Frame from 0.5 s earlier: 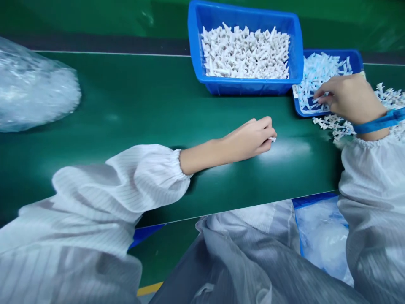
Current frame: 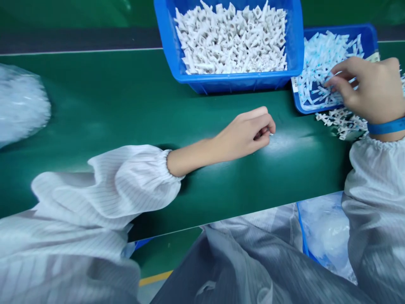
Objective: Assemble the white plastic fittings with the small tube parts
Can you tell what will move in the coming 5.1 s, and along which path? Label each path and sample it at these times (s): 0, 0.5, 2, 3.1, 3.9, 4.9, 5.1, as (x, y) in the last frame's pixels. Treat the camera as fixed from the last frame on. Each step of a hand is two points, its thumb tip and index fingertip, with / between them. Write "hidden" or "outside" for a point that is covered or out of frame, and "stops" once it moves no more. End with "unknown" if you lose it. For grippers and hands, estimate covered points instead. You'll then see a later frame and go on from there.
small light blue tube: hidden hidden (286, 130) (282, 129) (282, 130) (272, 131) (270, 130)
left hand: (262, 132)/(271, 136) (266, 131)/(272, 126) (272, 132)/(272, 132) (274, 131)/(272, 133) (275, 130)/(272, 134) (269, 130)/(259, 136) (268, 130)/(255, 136)
right hand: (328, 81)/(324, 74) (328, 80)/(329, 77) (278, 131)/(273, 138) (276, 128)/(271, 138) (279, 127)/(272, 138) (272, 126)/(263, 134) (269, 124)/(259, 132)

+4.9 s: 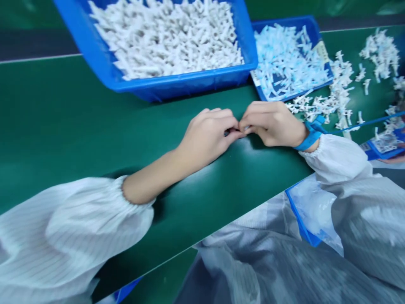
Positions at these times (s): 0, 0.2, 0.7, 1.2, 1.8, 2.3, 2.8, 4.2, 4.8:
white plastic fitting: hidden hidden (238, 129) (237, 132) (245, 136) (250, 136) (251, 135) hidden hidden
small light blue tube: (246, 129) (244, 128) (240, 126) (244, 130) (251, 129) (254, 136) (258, 131) hidden hidden
left hand: (244, 129)/(236, 136) (242, 129)/(231, 137) (241, 129)/(230, 135) (236, 130)/(230, 139) (240, 139)/(238, 141) (249, 136)/(244, 138) (250, 133)/(246, 136) (214, 45)/(207, 59) (182, 62)/(191, 55)
right hand: (245, 124)/(238, 134) (242, 123)/(234, 132) (236, 123)/(235, 132) (237, 134)/(236, 133) (244, 130)/(242, 135) (254, 133)/(247, 137) (252, 137)/(247, 139) (316, 93)/(323, 92) (299, 73)/(306, 74)

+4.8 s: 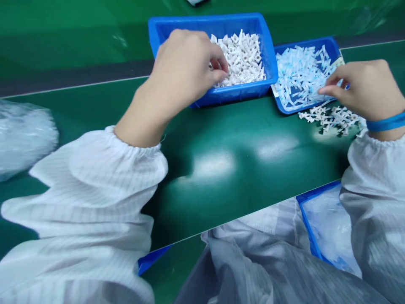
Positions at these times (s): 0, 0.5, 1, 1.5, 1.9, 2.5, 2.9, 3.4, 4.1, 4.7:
white plastic fitting: hidden (262, 124) (263, 130) (266, 133) (268, 135) (270, 135) (268, 136) (276, 133) (287, 128) hidden
small light blue tube: hidden (315, 84) (296, 105) (273, 129) (275, 130) (276, 130) (274, 133) (272, 134) (295, 122) hidden
left hand: (217, 79)/(224, 74) (256, 124)/(266, 125) (263, 133)/(262, 132) (263, 134)/(267, 130) (265, 136)/(265, 137) (270, 136)/(265, 138) (275, 136)/(265, 139) (271, 135)/(264, 137) (232, 75)/(239, 73) (235, 81)/(240, 79)
right hand: (315, 85)/(323, 87) (303, 87)/(307, 83) (278, 124)/(270, 127) (266, 132)/(265, 134) (266, 134)/(263, 137) (267, 132)/(265, 139) (268, 131)/(260, 144) (268, 128)/(269, 141) (290, 127)/(289, 133) (297, 101)/(299, 95)

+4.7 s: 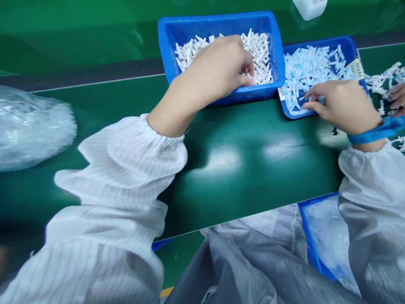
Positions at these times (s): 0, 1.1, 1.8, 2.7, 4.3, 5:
white plastic fitting: hidden hidden (272, 134) (273, 134) (280, 133) (279, 132)
small light blue tube: hidden hidden (288, 118) (278, 132) hidden hidden
left hand: (244, 82)/(249, 80) (239, 74)/(251, 74) (263, 131)/(266, 137) (269, 136)/(268, 137) (274, 135)/(276, 137) (274, 134)/(275, 135)
right hand: (306, 103)/(308, 98) (273, 127)/(271, 129) (282, 122)/(276, 123) (276, 130)/(269, 137) unknown

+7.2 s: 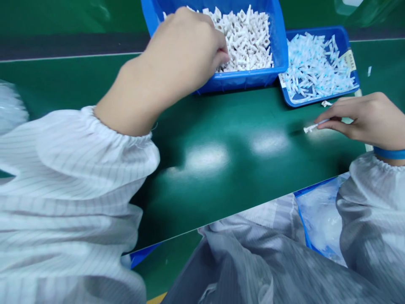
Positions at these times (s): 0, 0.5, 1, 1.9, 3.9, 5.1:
white plastic fitting: (310, 128) (296, 129) (290, 123) (283, 133) hidden hidden
small light blue tube: (320, 124) (302, 128) (294, 120) hidden hidden hidden
left hand: (218, 57)/(218, 54) (211, 56)/(222, 53) (293, 143)/(289, 119) (282, 134)/(279, 140) (219, 45)/(220, 42) (261, 118)/(258, 124)
right hand: (317, 126)/(313, 128) (304, 129)/(306, 133) (290, 124)/(290, 126) (281, 130)/(276, 137) unknown

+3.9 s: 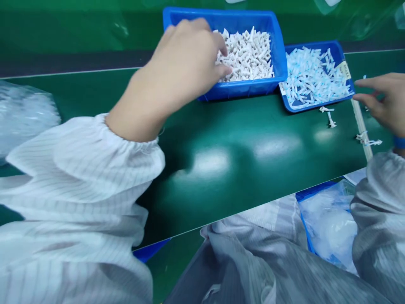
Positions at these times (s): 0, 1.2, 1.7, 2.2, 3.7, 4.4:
white plastic fitting: hidden hidden hidden (266, 142) (273, 134) (277, 133)
small light blue tube: hidden (316, 90) hidden hidden (276, 133) (278, 132)
left hand: (225, 59)/(225, 56) (263, 123)/(260, 129) (255, 135)/(256, 139) (261, 139)/(259, 141) (271, 134)/(272, 135) (273, 134)/(272, 139)

